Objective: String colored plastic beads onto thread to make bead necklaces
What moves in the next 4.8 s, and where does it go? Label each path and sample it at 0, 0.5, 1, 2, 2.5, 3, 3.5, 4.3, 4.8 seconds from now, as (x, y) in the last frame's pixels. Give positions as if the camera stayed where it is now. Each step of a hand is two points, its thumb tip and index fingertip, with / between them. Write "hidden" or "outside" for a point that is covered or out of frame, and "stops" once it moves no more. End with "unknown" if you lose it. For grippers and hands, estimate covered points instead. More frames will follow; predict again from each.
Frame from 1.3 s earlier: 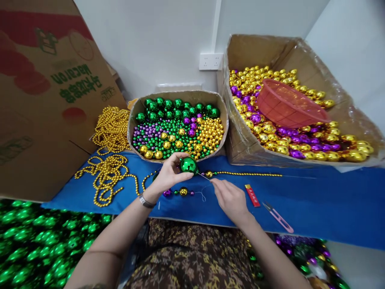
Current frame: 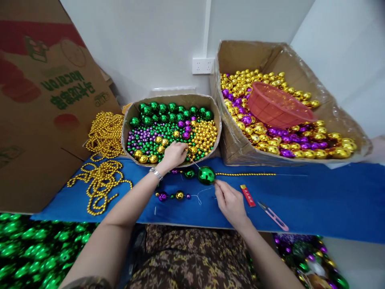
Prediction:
long beading needle: (199, 167) (196, 168) (194, 174) (198, 170) (203, 167) (194, 177) (192, 179) (195, 181) (194, 182)
large green bead: (206, 176) (203, 175) (202, 181) (202, 193) (202, 207) stops
small gold bead: hidden (182, 156) (182, 165) hidden hidden (208, 219) stops
medium purple bead: hidden hidden hidden hidden (189, 137) (180, 154) (180, 157) (185, 164) (185, 170)
left hand: (187, 150)/(189, 149) (181, 156)/(184, 152) (182, 163)/(185, 160) (194, 149)/(196, 152) (193, 140)/(192, 133) (176, 146)/(177, 149) (179, 150)/(179, 151) (187, 163)/(180, 156) (189, 172)/(181, 160)
right hand: (217, 186)/(211, 182) (213, 186)/(208, 182) (214, 189)/(209, 186) (205, 183)/(200, 181) (208, 182)/(205, 181) (206, 194)/(201, 192) stops

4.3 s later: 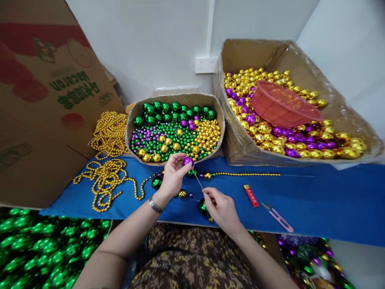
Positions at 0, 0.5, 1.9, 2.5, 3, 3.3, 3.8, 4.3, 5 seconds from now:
long beading needle: (198, 180) (197, 182) (198, 172) (196, 171) (198, 171) (196, 172) (195, 171) (196, 172) (196, 178)
medium purple bead: (188, 163) (188, 169) (204, 181) (202, 180) (204, 180) (202, 182) (202, 182) (203, 181) (201, 184)
small green bead: hidden hidden (183, 146) (187, 155) (200, 171) (197, 173) (197, 173) (197, 173) (195, 176)
medium gold bead: hidden hidden (178, 159) (181, 157) (183, 155) (182, 153) (183, 157) (187, 163) (188, 169)
left hand: (190, 162)/(183, 155) (192, 171)/(184, 159) (183, 148)/(186, 147) (187, 154)/(189, 154) (187, 156)/(186, 151) (182, 153)/(184, 146) (186, 162)/(186, 151) (189, 165)/(186, 150) (190, 169)/(188, 154)
right hand: (207, 194)/(202, 193) (207, 194)/(202, 191) (211, 191)/(207, 188) (209, 191)/(205, 188) (211, 190)/(207, 188) (209, 191)/(205, 189) (210, 192)/(205, 189) (210, 191)/(206, 187) (206, 189)/(205, 181)

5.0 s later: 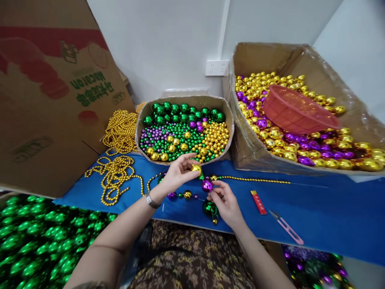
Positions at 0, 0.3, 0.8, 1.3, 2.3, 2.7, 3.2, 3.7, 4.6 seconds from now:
long beading needle: (203, 179) (208, 175) (203, 175) (202, 175) (213, 184) (219, 177) (227, 171) (291, 156) (233, 166)
partly strung bead necklace: (162, 181) (162, 181) (162, 181) (162, 181) (162, 181) (162, 181) (162, 181) (160, 180) (155, 171)
large green bead: (209, 208) (209, 208) (209, 208) (211, 206) (212, 205) (209, 209) (208, 205) (184, 183) hidden
medium purple bead: (207, 185) (213, 183) (210, 184) (209, 185) (216, 190) (210, 197) (218, 197) (201, 186) (190, 190)
small green bead: (202, 177) (208, 176) (203, 176) (202, 177) hidden hidden hidden (209, 186) (196, 192)
medium gold bead: (196, 169) (203, 167) (197, 169) (196, 169) (209, 182) (208, 189) (218, 190) (218, 187) (203, 194)
small purple bead: hidden hidden (166, 134) (185, 156) hidden hidden (224, 190) (228, 187) (213, 195)
left hand: (198, 170)/(197, 155) (165, 137)/(165, 133) (167, 135)/(169, 135) (186, 155)/(189, 153) (209, 176)/(207, 174) (214, 173)/(212, 173) (217, 177)/(215, 165) (192, 193)/(198, 179) (206, 175)/(207, 173)
right hand: (212, 191)/(212, 183) (217, 190)/(217, 181) (217, 191)/(215, 182) (217, 193)/(215, 182) (220, 193)/(217, 184) (224, 186)/(220, 177) (226, 182)/(220, 182) (272, 175)/(264, 175) (232, 190)/(225, 182)

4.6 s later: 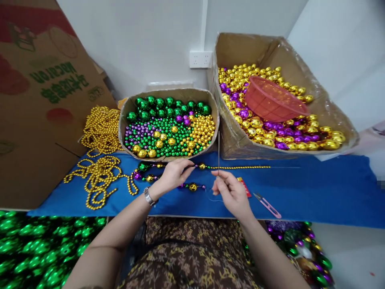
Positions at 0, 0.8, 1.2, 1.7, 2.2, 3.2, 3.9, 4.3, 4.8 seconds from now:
long beading needle: (218, 157) (222, 150) (219, 150) (206, 152) (196, 162) (195, 171) (196, 171) (193, 174) (194, 169)
large green bead: (206, 110) (206, 110) (203, 113) (198, 119) (190, 138) (187, 141) (185, 144) (185, 143) (182, 144)
left hand: (194, 168)/(195, 166) (194, 110)/(195, 108) (212, 112)/(212, 105) (196, 115)/(196, 113) (183, 128)/(191, 133) (180, 132)/(188, 136) (177, 135)/(183, 133) (177, 135)/(182, 137) (174, 135)/(184, 137)
right hand: (218, 179)/(212, 173) (220, 173)/(214, 168) (221, 168)/(214, 166) (212, 170)/(206, 167) (207, 182)/(201, 179) (204, 185)/(198, 183) (204, 186)/(199, 186) (199, 187)/(194, 189) (203, 186)/(197, 189)

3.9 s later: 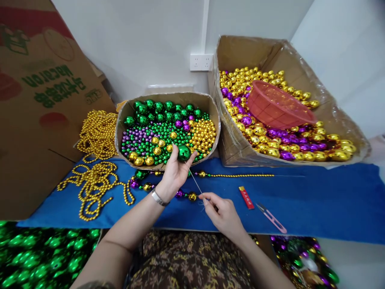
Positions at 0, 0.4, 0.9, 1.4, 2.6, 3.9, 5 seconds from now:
long beading needle: (196, 182) (192, 185) (193, 180) (194, 182) (244, 166) (210, 170) (187, 172)
large green bead: (183, 153) (183, 153) (180, 154) (182, 156) (199, 163) hidden hidden
large green bead: hidden hidden hidden hidden hidden (175, 115) (176, 151)
left hand: (175, 143)/(181, 141) (175, 144)/(181, 146) (172, 143)/(183, 145) (175, 144)/(181, 146) (195, 162)/(193, 155) (177, 116)/(175, 113) (171, 144)/(173, 145)
right hand: (204, 199)/(198, 198) (198, 201)/(192, 202) (202, 200)/(196, 202) (201, 200)/(195, 203) (248, 193)/(240, 188) (218, 188)/(210, 187) (200, 192)/(194, 189)

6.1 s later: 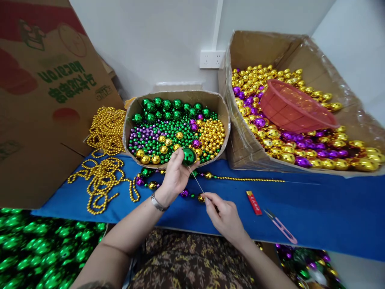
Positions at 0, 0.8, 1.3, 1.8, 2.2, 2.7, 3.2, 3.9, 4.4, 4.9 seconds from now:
long beading needle: (197, 181) (206, 170) (210, 168) (205, 169) (201, 172) (205, 196) (232, 194) (293, 191) (250, 179) (221, 172)
large green bead: (188, 157) (209, 179) (215, 178) (212, 182) (208, 183) (205, 196) (208, 208) (210, 202) (192, 192) (196, 197)
small gold bead: hidden hidden hidden (199, 150) (193, 157) (200, 186) (208, 194) (217, 204) (201, 193) (205, 196)
left hand: (184, 150)/(185, 150) (190, 159)/(192, 155) (198, 160)/(201, 160) (201, 151)/(201, 152) (192, 154)/(195, 154) (200, 184)/(199, 182) (209, 187)/(209, 188) (214, 211)/(213, 194) (197, 201)/(195, 183) (189, 148)/(191, 142)
right hand: (207, 199)/(200, 194) (215, 193)/(209, 191) (221, 193)/(216, 190) (220, 196)/(214, 195) (216, 198)/(210, 196) (211, 204)/(208, 206) (209, 198)/(203, 192) (307, 184)/(290, 182) (332, 181)/(317, 177) (226, 191)/(219, 186)

